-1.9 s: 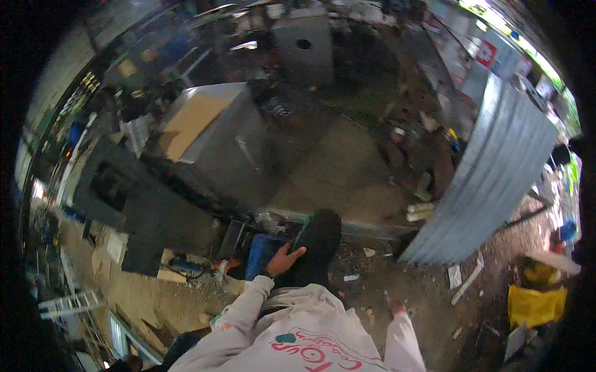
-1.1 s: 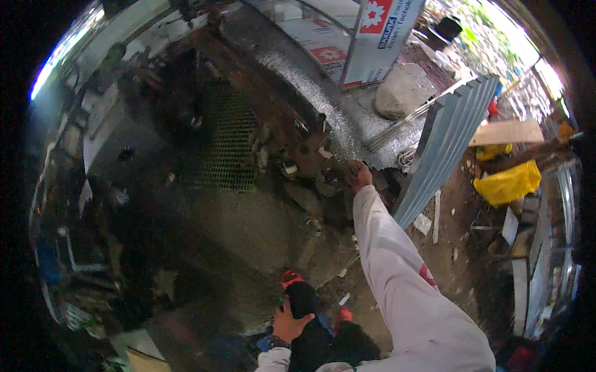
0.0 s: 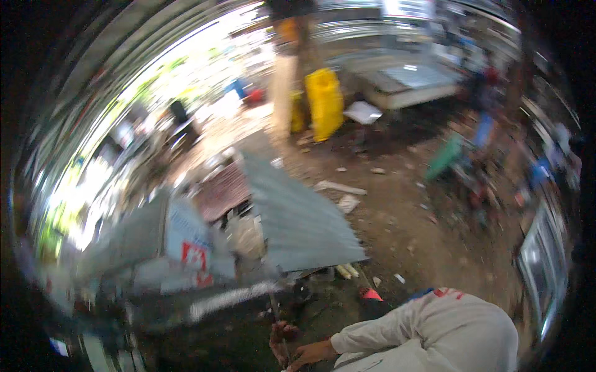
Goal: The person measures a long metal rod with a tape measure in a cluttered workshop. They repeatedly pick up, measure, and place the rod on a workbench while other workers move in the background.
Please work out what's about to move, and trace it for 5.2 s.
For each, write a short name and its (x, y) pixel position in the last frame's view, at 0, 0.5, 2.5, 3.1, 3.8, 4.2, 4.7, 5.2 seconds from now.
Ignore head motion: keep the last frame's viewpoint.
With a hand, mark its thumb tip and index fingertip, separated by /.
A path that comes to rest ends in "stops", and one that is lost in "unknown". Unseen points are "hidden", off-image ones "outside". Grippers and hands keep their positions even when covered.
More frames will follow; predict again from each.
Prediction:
long thin steel rod: (278, 325) (268, 294) (347, 330) (388, 324) (428, 314) (441, 306) (441, 280) (423, 285)
left hand: (288, 327)/(295, 322) (262, 298)/(272, 295) (214, 299)/(199, 292) (215, 339)/(219, 336) (234, 317)/(237, 316) (241, 303)/(244, 301) (222, 323)/(224, 320) (236, 323)/(243, 320)
right hand: (291, 368)/(287, 371) outside (413, 336)/(415, 332) (412, 335)/(416, 332) (407, 326)/(411, 325) (425, 312)/(427, 305) (451, 277)/(453, 272) (435, 281)/(440, 278)

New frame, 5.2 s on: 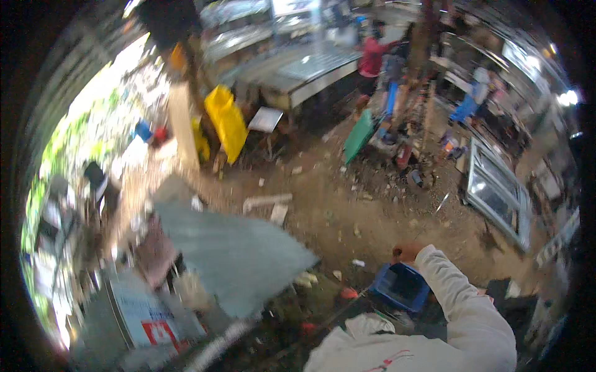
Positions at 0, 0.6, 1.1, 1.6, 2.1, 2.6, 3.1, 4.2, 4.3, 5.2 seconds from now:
long thin steel rod: (382, 270) (341, 292) (335, 288) (332, 287) (329, 291) (326, 287) (316, 292) (300, 315) stops
left hand: outside/(235, 368) (278, 329)/(280, 327) (276, 333)/(278, 332) (275, 335)/(277, 335) (278, 334)/(282, 335) (278, 331)/(279, 330) (274, 335)/(280, 337) (245, 363)/(235, 371) (242, 367)/outside (236, 362)/(238, 366)
right hand: (392, 263)/(396, 257) (413, 229)/(410, 230) (389, 236)/(386, 235) (381, 238)/(377, 238) (376, 236)/(376, 236) (369, 230)/(368, 229) (350, 245)/(353, 245) (331, 291)/(328, 293) (326, 298)/(322, 300) (304, 311)/(300, 313)

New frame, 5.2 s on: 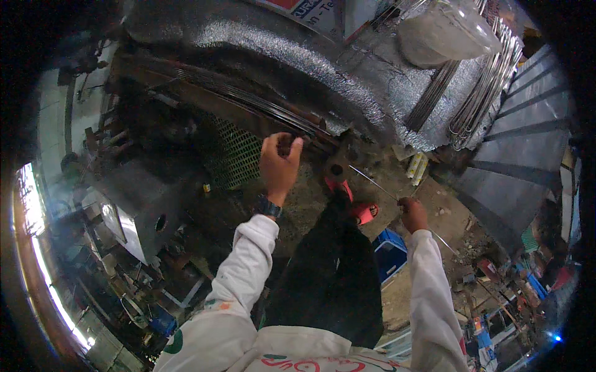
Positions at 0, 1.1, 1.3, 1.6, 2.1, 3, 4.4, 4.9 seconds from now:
rusty rod bender lever: (340, 162) (340, 162) (340, 162) (340, 162) (321, 136) (353, 177) (323, 202) (315, 200)
left hand: (304, 138)/(289, 137) (296, 144)/(284, 129) (296, 145)/(286, 131) (283, 129)/(280, 120) (253, 114)/(257, 91) (283, 147)/(292, 115) stops
right hand: (406, 211)/(400, 203) (400, 202)/(397, 193) (400, 199)/(398, 193) (387, 184)/(391, 175) (321, 120)/(312, 121) (384, 171)/(377, 158) (321, 232)/(319, 217) (302, 219)/(303, 203)

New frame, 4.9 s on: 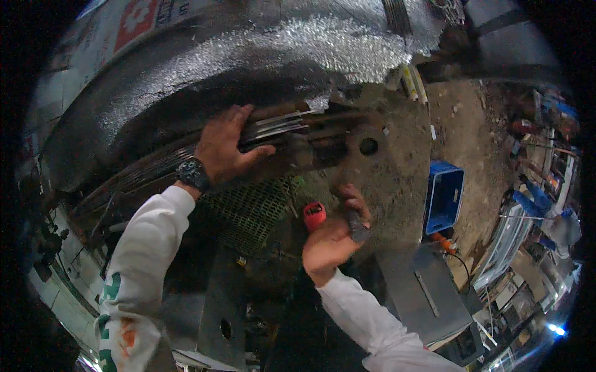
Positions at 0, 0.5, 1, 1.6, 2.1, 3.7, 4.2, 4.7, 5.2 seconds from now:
rusty rod bender lever: (359, 184) (396, 166) (309, 117) (349, 145) hidden (346, 174) (370, 143) (363, 137) (367, 140)
left hand: (269, 150)/(250, 105) (263, 147)/(245, 103) (232, 156)/(220, 124) (241, 146)/(233, 124) (320, 157)/(298, 127) (255, 189)/(245, 179) (259, 185)/(252, 178) (305, 178)/(297, 172) (358, 176)/(336, 163)
right hand: (364, 222)/(349, 200) (449, 181)/(412, 170) (305, 99)/(308, 84) (364, 148)/(355, 138) (392, 245)/(387, 244) (363, 172)/(358, 177) (410, 162)/(392, 164) (383, 134)/(379, 113) (395, 145)/(392, 127)

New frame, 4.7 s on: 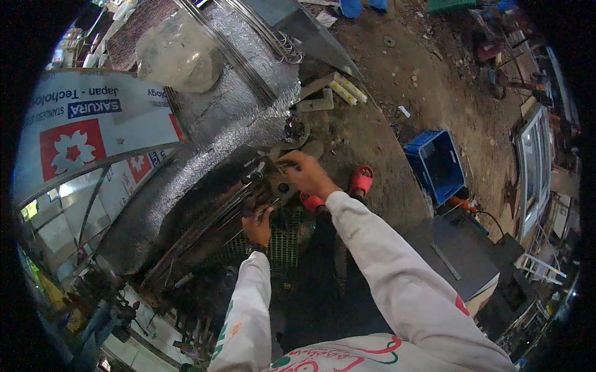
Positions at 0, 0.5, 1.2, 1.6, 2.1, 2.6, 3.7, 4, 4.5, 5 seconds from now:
long thin steel rod: hidden hidden (337, 142) (392, 115) (396, 172) hidden (245, 5) hidden hidden hidden
left hand: (270, 210)/(265, 208) (285, 201)/(272, 198) (255, 165)/(248, 171) (253, 155)/(253, 165) (256, 161)/(257, 170) stops
right hand: (286, 171)/(284, 158) (323, 162)/(315, 151) (380, 123)/(371, 114) (470, 112)/(464, 98) (455, 205)/(457, 197) (403, 204)/(407, 190) (281, 55)/(296, 38) (267, 55)/(301, 28) (261, 44)/(286, 32) (255, 41)/(287, 27)

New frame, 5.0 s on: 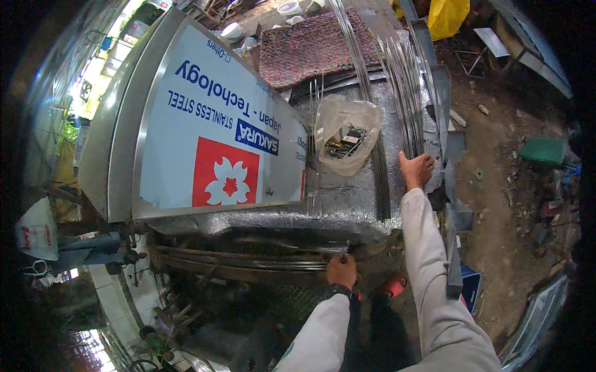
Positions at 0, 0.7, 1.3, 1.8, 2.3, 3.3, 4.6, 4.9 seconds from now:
long thin steel rod: hidden (374, 105) (419, 305) (429, 296) (437, 311) (430, 325) (451, 265) (454, 271)
left hand: (347, 254)/(344, 258) (351, 251)/(347, 253) (345, 250)/(340, 252) (341, 246)/(336, 248) (340, 247)/(336, 249) (334, 248)/(330, 251) (349, 250)/(346, 250) (334, 251)/(330, 249)
right hand: (400, 153)/(427, 156) (391, 182)/(397, 183) (416, 333)/(417, 326) (423, 291)/(423, 283) (450, 328)/(448, 319) (453, 339)/(449, 332) (469, 269)/(466, 266) (419, 275)/(412, 269)

